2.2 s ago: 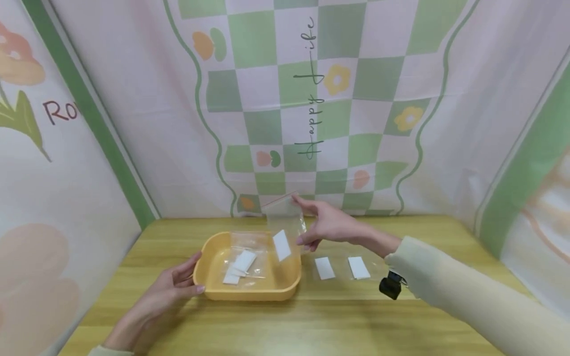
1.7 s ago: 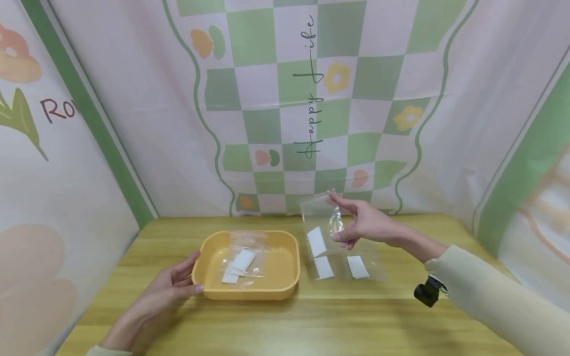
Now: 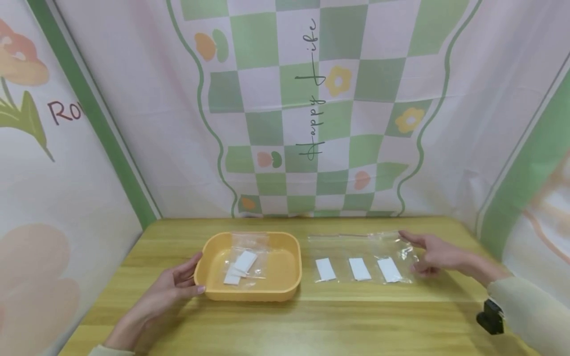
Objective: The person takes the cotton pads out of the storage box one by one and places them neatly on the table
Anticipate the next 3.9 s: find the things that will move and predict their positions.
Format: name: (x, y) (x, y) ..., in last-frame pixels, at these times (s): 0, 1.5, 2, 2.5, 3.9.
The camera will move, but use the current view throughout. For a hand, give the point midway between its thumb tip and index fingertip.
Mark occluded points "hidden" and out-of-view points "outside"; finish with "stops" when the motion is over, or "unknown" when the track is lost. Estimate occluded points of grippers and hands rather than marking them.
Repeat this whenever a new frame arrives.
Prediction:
right hand: (416, 249) (421, 257) (423, 257) (420, 255) (293, 250)

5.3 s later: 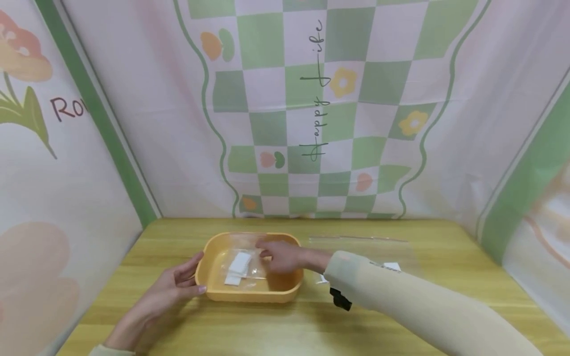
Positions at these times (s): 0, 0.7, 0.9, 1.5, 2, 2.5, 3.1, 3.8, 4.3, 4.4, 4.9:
cotton pad in clear zip bag: (244, 257) (235, 252) (235, 250) (235, 260) (234, 263) (249, 253) (288, 244) (335, 286) (339, 318) (339, 319) (340, 325)
right hand: (274, 256) (248, 250) (250, 250) (250, 255) (249, 256) (261, 246) (305, 232) (358, 271) (365, 304) (365, 306) (362, 315)

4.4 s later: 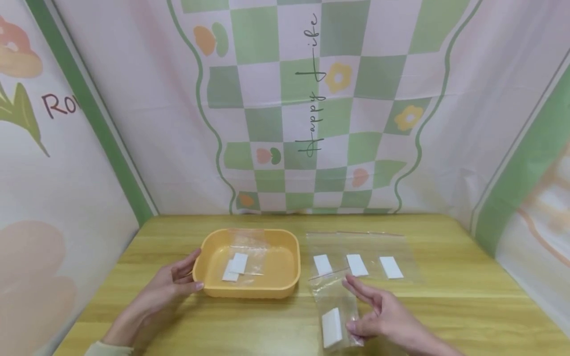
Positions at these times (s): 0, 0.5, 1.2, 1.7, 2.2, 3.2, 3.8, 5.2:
right hand: (361, 299) (358, 308) (364, 299) (359, 309) (359, 314) (360, 315) (359, 319) (295, 256)

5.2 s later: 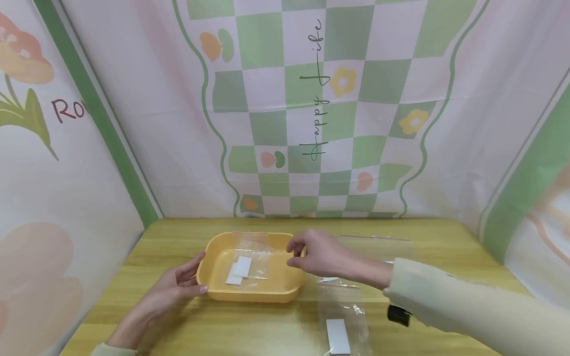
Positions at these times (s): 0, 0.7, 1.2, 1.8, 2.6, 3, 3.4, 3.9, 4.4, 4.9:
cotton pad in clear zip bag: (248, 259) (247, 259) (241, 266) (243, 267) (241, 266) (236, 267) (233, 268) (233, 269) (239, 266) (254, 254)
right hand: (300, 260) (269, 271) (266, 271) (276, 277) (270, 268) (260, 265) (255, 262) (254, 263) (256, 257) (265, 245)

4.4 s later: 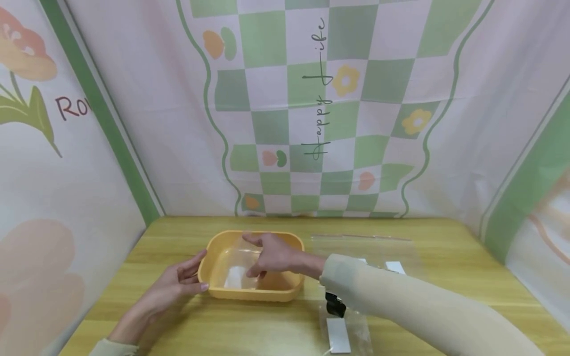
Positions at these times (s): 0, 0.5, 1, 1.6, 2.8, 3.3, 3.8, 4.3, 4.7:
cotton pad in clear zip bag: (240, 264) (255, 253) (273, 247) (306, 257) (367, 307) (377, 322) (383, 327) stops
right hand: (257, 255) (267, 243) (288, 235) (325, 243) (385, 289) (403, 303) (412, 313) stops

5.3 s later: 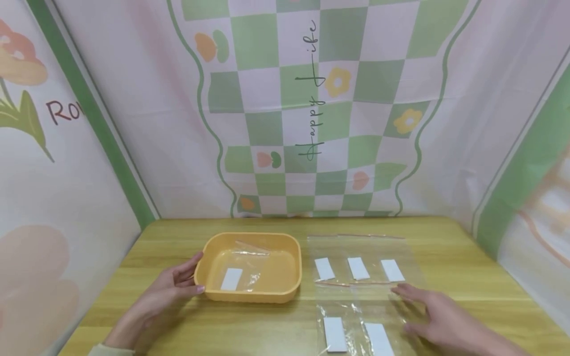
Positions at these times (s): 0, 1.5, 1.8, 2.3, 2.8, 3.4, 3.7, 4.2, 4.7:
right hand: (407, 307) (274, 273) (272, 281) (273, 278) (271, 274) (265, 269) (257, 264) (253, 260) (255, 256)

